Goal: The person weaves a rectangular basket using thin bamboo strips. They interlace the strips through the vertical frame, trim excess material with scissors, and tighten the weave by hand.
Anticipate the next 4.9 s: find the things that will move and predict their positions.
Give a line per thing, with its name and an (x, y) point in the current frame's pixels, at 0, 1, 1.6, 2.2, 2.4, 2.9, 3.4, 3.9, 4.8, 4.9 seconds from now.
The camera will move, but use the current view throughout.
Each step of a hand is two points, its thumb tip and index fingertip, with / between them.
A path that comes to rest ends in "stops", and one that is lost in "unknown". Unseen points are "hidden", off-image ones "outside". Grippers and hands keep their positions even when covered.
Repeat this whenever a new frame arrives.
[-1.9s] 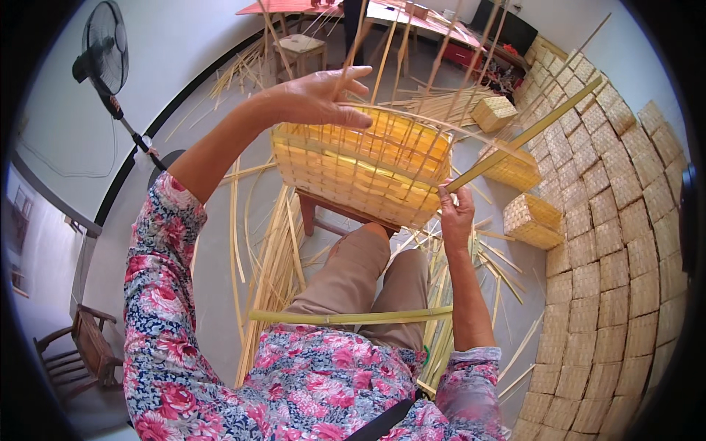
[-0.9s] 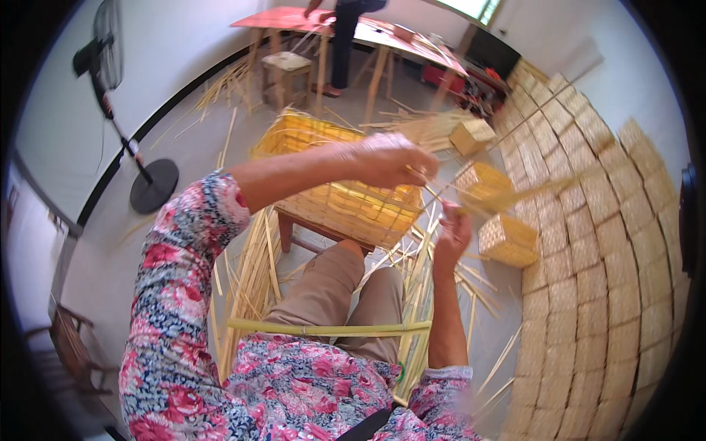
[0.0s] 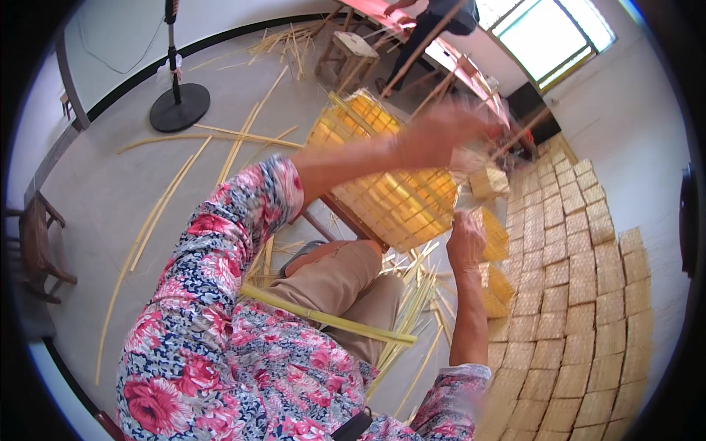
flat yellow-green bamboo strip: (395, 160) (378, 171) hidden hidden hidden hidden hidden hidden hidden hidden
short pale bamboo strips: (328, 319) (328, 319) (328, 319) (354, 311) (356, 302) (357, 319) (357, 333) (344, 360) (342, 380) (346, 384)
left hand: (476, 160)/(501, 127) (359, 140)/(366, 138) (304, 239)/(301, 236) (287, 282)/(284, 277) (289, 273)/(292, 265) (292, 274)/(284, 278) (286, 280)/(286, 276) (312, 341)/(315, 335) (328, 352)/(332, 343) (332, 357)/(336, 348)
right hand: (457, 224)/(457, 213) (450, 233)/(451, 232) (436, 276)/(434, 271) (410, 344)/(410, 350) (415, 343)/(411, 349) (410, 350)/(402, 357) (405, 366)/(396, 370) (400, 363)/(391, 362) (334, 361)/(340, 363) (334, 362)/(336, 364)

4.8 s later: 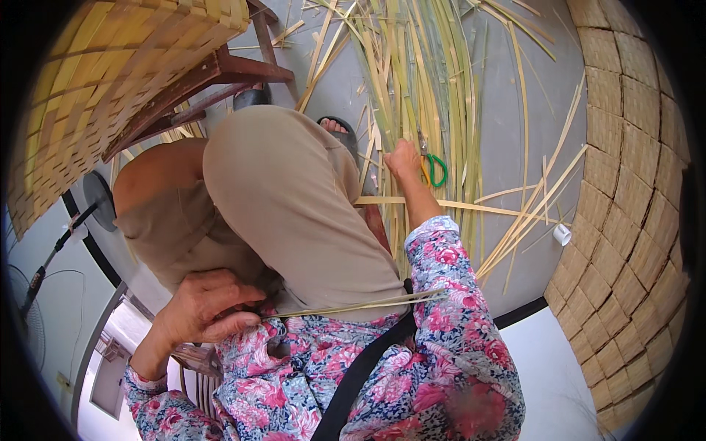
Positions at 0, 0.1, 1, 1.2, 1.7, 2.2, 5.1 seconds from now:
short pale bamboo strips: (320, 311) (324, 318) (327, 323) (325, 322) (326, 283) (299, 233) (299, 233)
pair of light green and tan bamboo strips: hidden hidden hidden hidden (485, 73) (555, 38) hidden
bunch of long dark green bamboo strips: hidden hidden (401, 132) (404, 125) (488, 106) (549, 107) (482, 46)
left hand: (257, 325)/(259, 300) (262, 331)/(264, 308) (264, 323)/(267, 302) (265, 324)/(269, 303) (263, 296)/(267, 278) (257, 254)/(264, 244) unknown
right hand: (390, 155)/(399, 149) (390, 155)/(396, 154) (396, 155)/(405, 151) (397, 155)/(404, 150) (468, 145)/(466, 139) (551, 96)/(539, 86) (485, 152)/(478, 146)

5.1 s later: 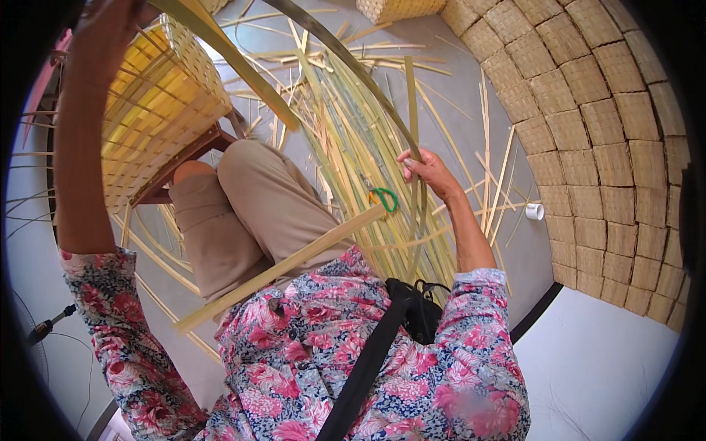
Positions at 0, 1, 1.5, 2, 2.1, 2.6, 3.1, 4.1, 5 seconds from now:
pair of light green and tan bamboo strips: hidden (229, 216) (249, 231) (254, 248) stops
bunch of long dark green bamboo strips: (373, 88) (439, 118) (418, 73) (448, 23) (403, 58) (137, 225) (118, 220) (71, 195) (89, 179)
right hand: (406, 161)/(401, 161) (431, 114)/(421, 126) unknown

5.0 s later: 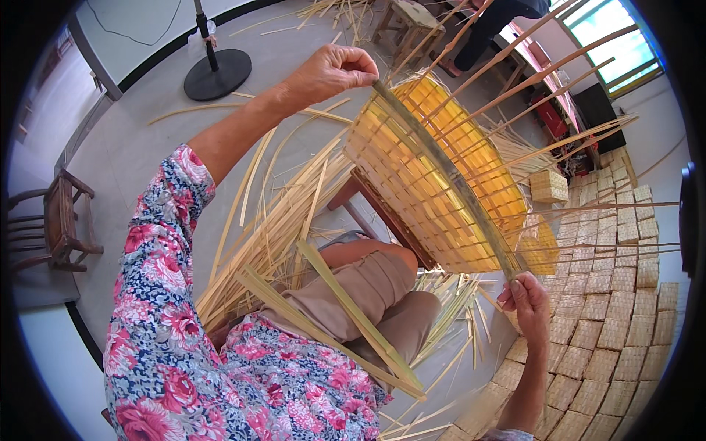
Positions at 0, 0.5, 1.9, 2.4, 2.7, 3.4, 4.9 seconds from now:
bunch of long dark green bamboo strips: (455, 180) (470, 187) (479, 162) (477, 165) (475, 165) (489, 215) (441, 269)
scissors with green and orange handles: hidden hidden (421, 365) (421, 365) (421, 365) (421, 365) (354, 357)
left hand: (376, 78)/(375, 81) (359, 59)/(367, 60) (331, 52)/(342, 52) (327, 49)/(338, 48) (324, 47)/(335, 47) (334, 43)/(346, 25) (420, 243)/(405, 241)
right hand: (513, 284)/(505, 286) (521, 286)/(515, 289) (536, 236)/(532, 235) (532, 239)/(528, 236) (532, 239)/(527, 235) (533, 265)/(529, 261) (361, 371)/(366, 369)

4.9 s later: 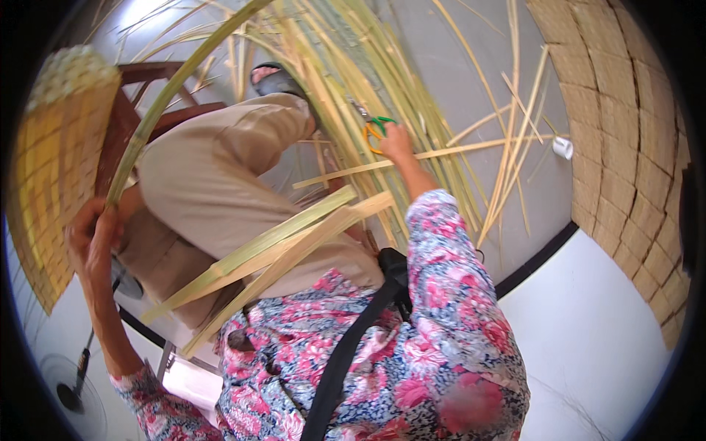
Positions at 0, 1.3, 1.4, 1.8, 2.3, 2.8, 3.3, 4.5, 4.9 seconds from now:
bunch of long dark green bamboo strips: (171, 88) (138, 177) (137, 175) (114, 195) (142, 228) (148, 233) (153, 234) (147, 236) (108, 209)
scissors with green and orange handles: (373, 126) (304, 8) (157, 151) (199, 203) (199, 226) (206, 231) (211, 232) (217, 263) (217, 263)
left hand: (107, 206)/(115, 216) (137, 191)/(148, 193) (136, 186)/(147, 188) (115, 202)/(125, 204) (143, 232)/(154, 233) (150, 236)/(159, 237) (155, 237)/(165, 238) (148, 240)/(155, 239) (107, 227)/(103, 225)
right hand: (385, 137)/(387, 128) (262, 76)/(254, 40) (160, 200)/(156, 170) (184, 225)/(201, 229) (192, 253)/(212, 242) (207, 255)/(218, 242) (222, 249)/(229, 241) (184, 195)/(166, 190) (137, 189)/(131, 190)

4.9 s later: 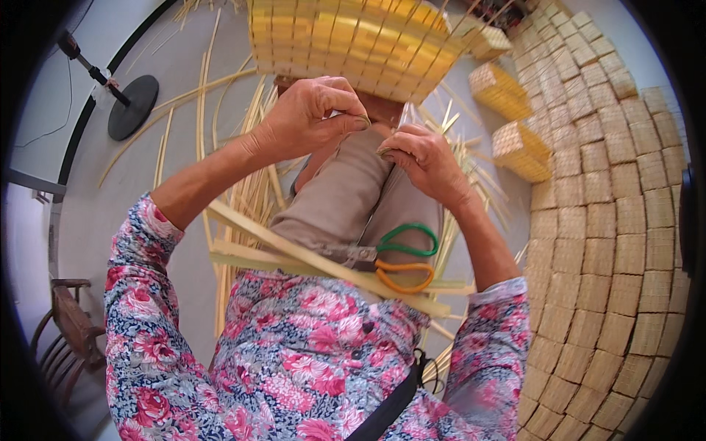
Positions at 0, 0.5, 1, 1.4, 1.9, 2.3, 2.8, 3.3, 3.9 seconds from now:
bunch of long dark green bamboo strips: (370, 123) (490, 84) (486, 115) (501, 120) (390, 155) (356, 176) (347, 171) (334, 144) (325, 152)
scissors with green and orange handles: (384, 258) (384, 258) (384, 258) (384, 258) (384, 258) (384, 258) (384, 258) (376, 250) (423, 238)
left hand: (359, 125)/(360, 120) (489, 77)/(492, 51) (486, 112)/(498, 87) (497, 102)/(519, 76) (415, 108)/(433, 143) (390, 132)/(400, 154) (388, 140)/(399, 142) (339, 155)/(349, 153) (322, 159)/(331, 160)
right hand: (392, 155)/(389, 149) (493, 85)/(493, 70) (490, 122)/(495, 101) (509, 117)/(517, 103) (336, 244)/(340, 232) (280, 274)/(286, 264) (230, 304)/(230, 290) (386, 260)/(392, 246) (428, 262)/(416, 242)

